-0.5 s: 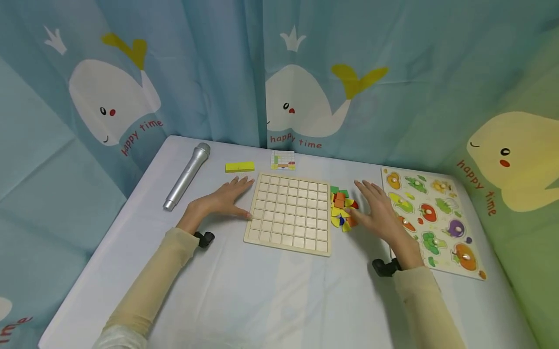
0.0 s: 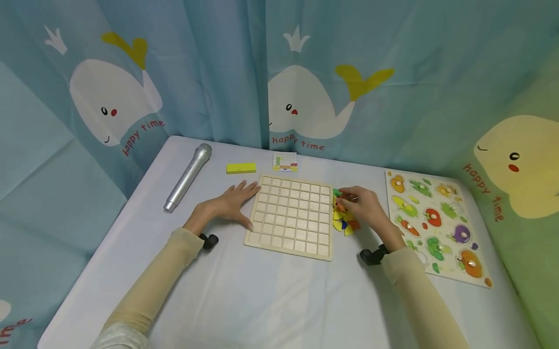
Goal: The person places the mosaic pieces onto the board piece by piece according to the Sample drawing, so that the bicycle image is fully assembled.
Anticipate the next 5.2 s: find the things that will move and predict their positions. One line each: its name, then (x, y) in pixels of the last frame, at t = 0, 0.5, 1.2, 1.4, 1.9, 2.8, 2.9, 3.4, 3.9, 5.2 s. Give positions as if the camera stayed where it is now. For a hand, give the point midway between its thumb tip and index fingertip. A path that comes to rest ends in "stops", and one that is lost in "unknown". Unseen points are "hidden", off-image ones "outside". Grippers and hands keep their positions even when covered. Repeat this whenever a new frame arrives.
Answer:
yellow mosaic piece: hidden (336, 198) (317, 194) (310, 194) (297, 194) (284, 198) stops
right hand: (349, 197) (346, 196) (329, 193) (323, 192) (309, 192) (297, 198) (297, 199) (295, 198) (298, 198) (349, 192)

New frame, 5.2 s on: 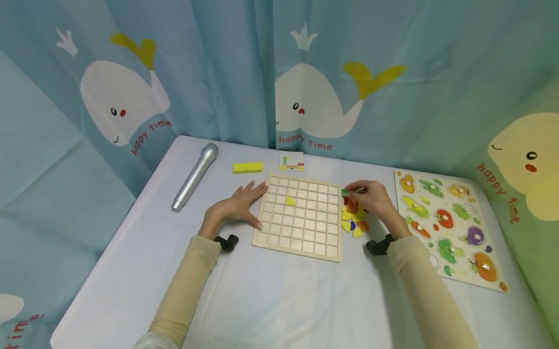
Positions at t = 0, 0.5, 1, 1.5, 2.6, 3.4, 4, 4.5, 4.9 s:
green square mosaic piece: (345, 193) (346, 193) (343, 192) (328, 196) (288, 192) (282, 197) stops
right hand: (357, 192) (356, 192) (358, 189) (341, 190) (302, 190) (295, 195) (294, 196) (309, 186) (336, 181)

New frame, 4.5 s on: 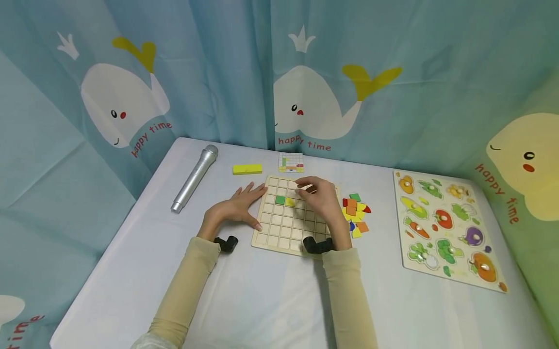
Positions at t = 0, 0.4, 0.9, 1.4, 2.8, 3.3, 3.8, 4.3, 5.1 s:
green square mosaic piece: (355, 197) (355, 197) (355, 197) (355, 197) (355, 198) (350, 192) (332, 189) (316, 189) (292, 201)
right hand: (307, 187) (334, 182) (360, 184) (372, 191) (372, 196) (367, 188) (347, 184) (330, 188) (305, 200)

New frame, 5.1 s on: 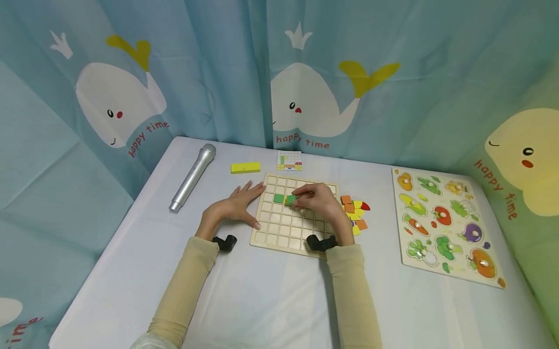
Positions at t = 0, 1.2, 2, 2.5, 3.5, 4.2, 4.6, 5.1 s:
green square mosaic piece: (291, 200) (277, 206) stops
right hand: (304, 198) (289, 207) (313, 205) (344, 209) (366, 198) (367, 205) (370, 203) (363, 200)

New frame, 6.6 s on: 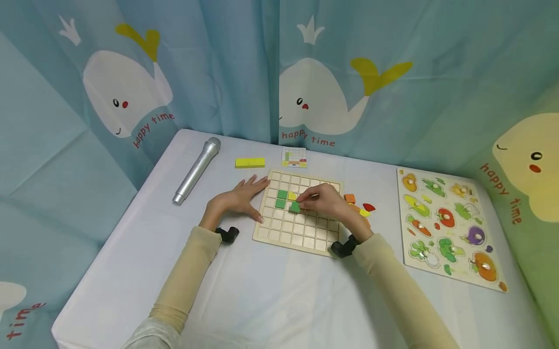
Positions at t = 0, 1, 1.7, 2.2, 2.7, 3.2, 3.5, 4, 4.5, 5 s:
green square mosaic piece: (295, 207) (278, 212) stops
yellow mosaic piece: hidden hidden hidden hidden hidden (347, 214) (347, 214) (347, 215) (346, 215) (327, 212)
right hand: (310, 204) (291, 210) (296, 207) (319, 210) (350, 210) (363, 214) (359, 214) (359, 216) (356, 214) (339, 213)

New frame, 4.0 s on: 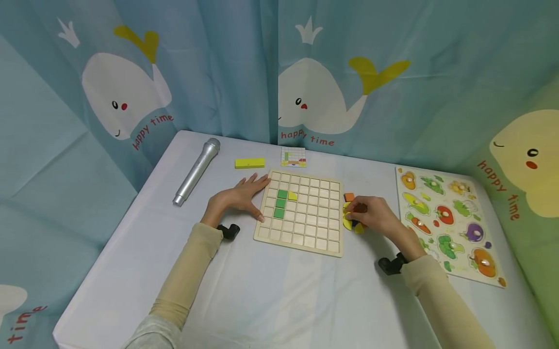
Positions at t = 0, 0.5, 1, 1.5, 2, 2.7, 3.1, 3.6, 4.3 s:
yellow mosaic piece: (347, 214) (346, 214) (327, 211) (310, 210) (293, 214) (273, 218) (267, 221) stops
right hand: (358, 215) (356, 213) (339, 212) (320, 211) (303, 213) (286, 215) (278, 218) (276, 219) (295, 216)

